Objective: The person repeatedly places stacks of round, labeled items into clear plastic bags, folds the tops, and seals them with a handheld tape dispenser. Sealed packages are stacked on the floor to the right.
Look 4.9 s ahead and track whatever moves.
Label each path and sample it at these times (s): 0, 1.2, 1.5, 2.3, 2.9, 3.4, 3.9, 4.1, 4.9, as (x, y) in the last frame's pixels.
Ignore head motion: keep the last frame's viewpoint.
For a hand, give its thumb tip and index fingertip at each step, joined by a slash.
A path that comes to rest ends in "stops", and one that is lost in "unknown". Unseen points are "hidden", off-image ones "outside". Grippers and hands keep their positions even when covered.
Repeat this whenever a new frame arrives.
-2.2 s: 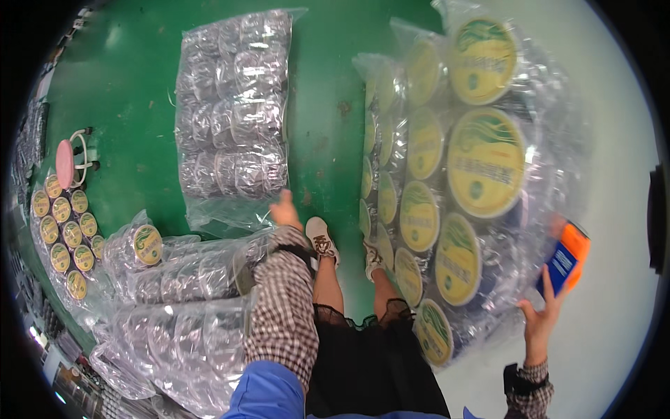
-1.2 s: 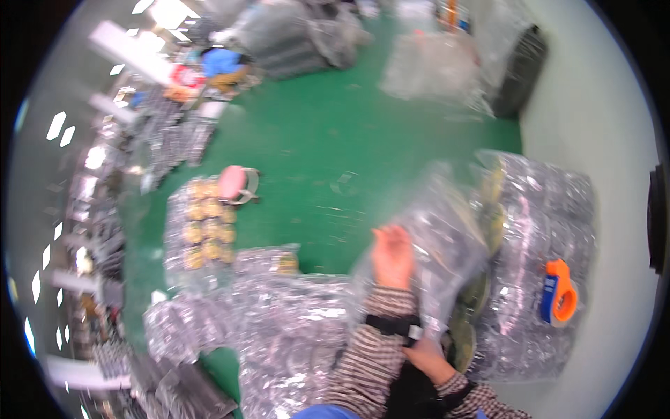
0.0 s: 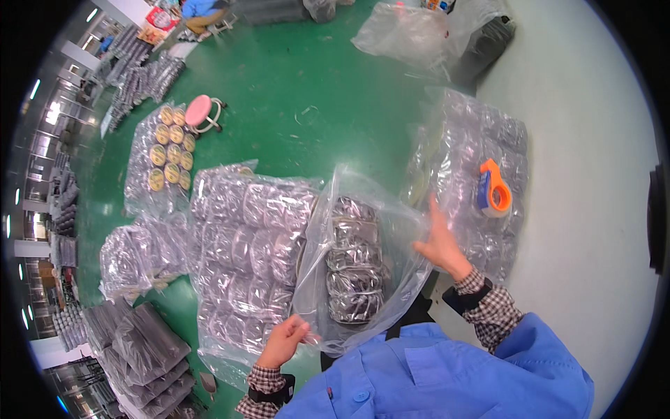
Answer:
clear bag of round labeled items: (356, 260) (357, 260) (351, 259) (360, 265) (361, 262) (365, 281) (355, 260) stops
left hand: (302, 326)/(301, 328) (341, 241)/(342, 224) (361, 290)/(354, 285) (358, 315)/(358, 312) (354, 333)/(356, 329) (382, 260)/(397, 258) (324, 305)/(333, 297) (304, 318)/(313, 307) (284, 268)/(290, 244)
right hand: (420, 239)/(430, 202) (350, 283)/(340, 260) (335, 245)/(335, 223) (372, 276)/(374, 258) (339, 296)/(351, 272) (334, 323)/(345, 301) (350, 315)/(352, 285) (349, 308)/(353, 280) (351, 305)/(361, 278)

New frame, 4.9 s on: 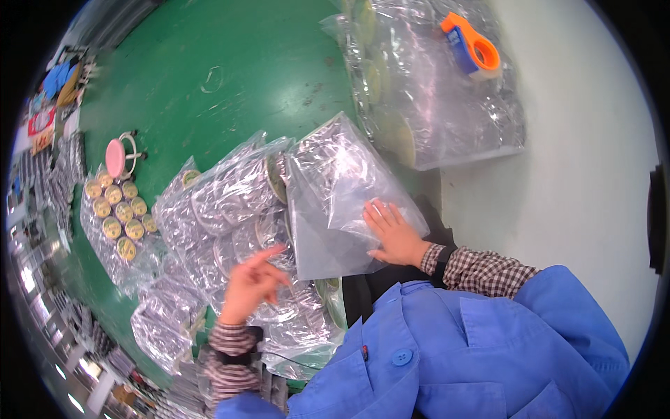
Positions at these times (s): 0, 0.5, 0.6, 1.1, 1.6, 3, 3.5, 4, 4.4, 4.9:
orange and blue tape dispenser: (471, 47) (471, 47) (471, 47) (471, 47) (413, 63) (339, 305) (304, 97) (317, 25) (585, 42) (536, 57)
clear bag of round labeled items: (345, 199) (360, 193) (360, 197) (340, 203) (329, 208) (292, 250) (342, 190) (352, 145) (473, 25) (475, 38)
left hand: (280, 266)/(268, 233) (334, 222)/(338, 225) (346, 203)/(341, 217) (344, 201)/(323, 182) (359, 221)/(347, 204) (342, 310)/(347, 307) (369, 241)/(370, 235) (357, 228)/(362, 218) (327, 153)/(343, 131) (402, 83)/(398, 79)
right hand: (374, 250)/(368, 215) (391, 263)/(383, 255) (395, 217)/(391, 217) (367, 192)/(367, 196) (431, 91)/(432, 71) (352, 297)/(331, 286) (313, 113)/(304, 106) (324, 46)/(299, 34) (603, 108)/(593, 98) (529, 87)/(540, 47)

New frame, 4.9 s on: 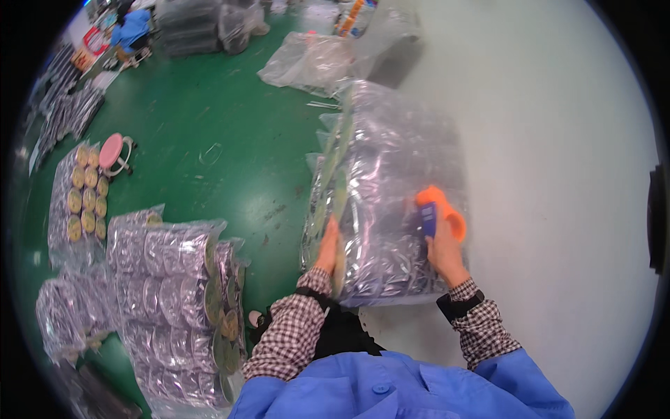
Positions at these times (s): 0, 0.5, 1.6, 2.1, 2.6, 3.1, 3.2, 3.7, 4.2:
orange and blue tape dispenser: (440, 214) (438, 227) hidden (440, 227) stops
clear bag of round labeled items: (396, 199) (395, 230) stops
clear bag of round labeled items: (173, 309) (167, 324) outside (270, 346) (289, 348) (274, 343) (268, 346) (270, 344) (268, 329)
left hand: (332, 225)/(334, 221) (203, 363)/(189, 351) unknown
right hand: (430, 239)/(446, 205) (393, 254)/(401, 226) outside (280, 336)/(295, 306) (293, 365)/(303, 363) (342, 355)/(352, 353) (355, 352)/(366, 352) (298, 402)/(286, 391) (263, 334)/(255, 313)

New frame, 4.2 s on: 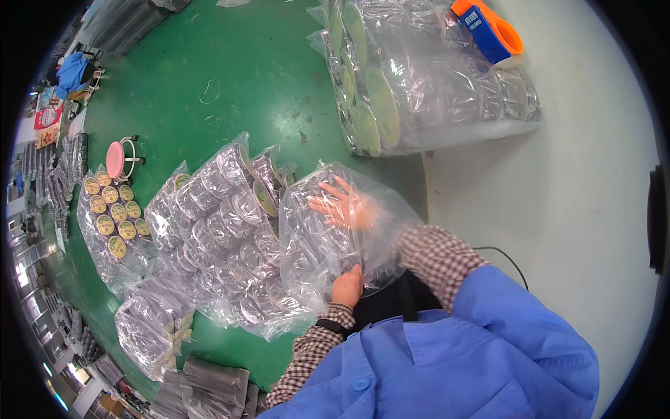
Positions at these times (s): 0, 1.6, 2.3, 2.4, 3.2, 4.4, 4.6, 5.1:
clear bag of round labeled items: (337, 228) (337, 232) (320, 228) (317, 228) (333, 223) (339, 226) (334, 223) (331, 219)
left hand: (364, 282)/(359, 279) (307, 271)/(320, 270) (280, 292)/(257, 276) (273, 301)/(250, 285) (305, 253)/(316, 248) (353, 308)/(341, 297) (347, 256)/(331, 241) (356, 240)/(351, 224)
right hand: (332, 234)/(315, 213) (363, 306)/(363, 277) (352, 271)/(339, 245) (353, 272)/(339, 245) (344, 301)/(337, 279) (365, 211)/(361, 217) (356, 217)/(359, 224) (476, 57)/(492, 33)

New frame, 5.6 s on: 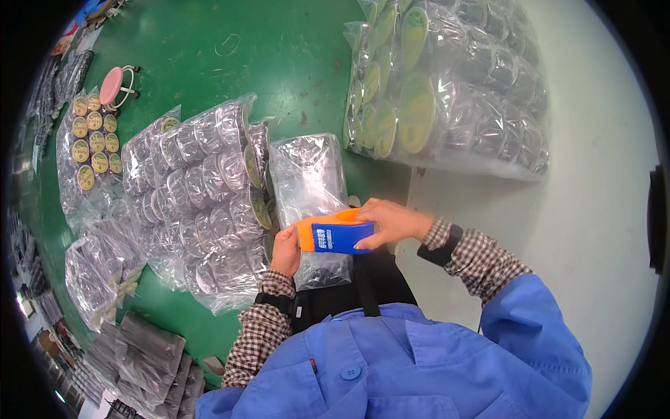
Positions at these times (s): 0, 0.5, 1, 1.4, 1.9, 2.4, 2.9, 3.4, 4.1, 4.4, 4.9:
orange and blue tape dispenser: (337, 234) (368, 207) (327, 289) (270, 115) (250, 133) hidden (638, 143) (580, 59) (595, 75) stops
clear bag of round labeled items: (311, 207) (317, 212) (317, 200) (317, 200) (291, 210) (404, 128) (536, 66) (518, 57) stops
clear bag of round labeled items: (209, 199) (209, 199) (209, 199) (209, 199) (209, 199) (209, 199) (209, 199) (209, 199) (209, 217) (259, 259) (313, 258)
left hand: (299, 225)/(310, 219) (292, 215)/(282, 215) (281, 315)/(305, 280) (311, 301)/(312, 300) (316, 263)/(312, 258) (277, 216)/(288, 191) (471, 55)/(460, 24) (334, 203)/(323, 182) (235, 274)/(234, 273) (198, 244)/(204, 250) (248, 246)/(260, 242)
right hand: (364, 244)/(363, 226) (350, 216)/(356, 204) (347, 299)/(323, 277) (272, 111)/(258, 104) (255, 141)/(261, 147) unknown

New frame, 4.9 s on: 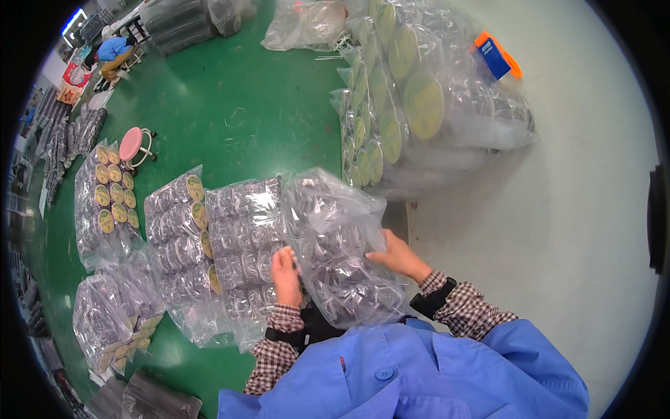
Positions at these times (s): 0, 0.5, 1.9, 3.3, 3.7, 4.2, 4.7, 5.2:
clear bag of round labeled items: (340, 251) (378, 215) (344, 228) (340, 245) (349, 247) (349, 245) (338, 231) (331, 233)
left hand: (284, 250)/(292, 250) (283, 311)/(278, 305) (310, 294)/(297, 285) (357, 307)/(352, 305) (333, 210)/(349, 187) (312, 277)/(329, 277) (326, 303)/(329, 296) (297, 291)/(284, 271)
right hand: (369, 255)/(378, 229) (453, 205)/(443, 176) (403, 253)/(412, 236) (405, 238)/(401, 229) (338, 313)/(341, 281) (365, 319)/(371, 296) (350, 287)/(343, 259) (356, 282)/(343, 258)

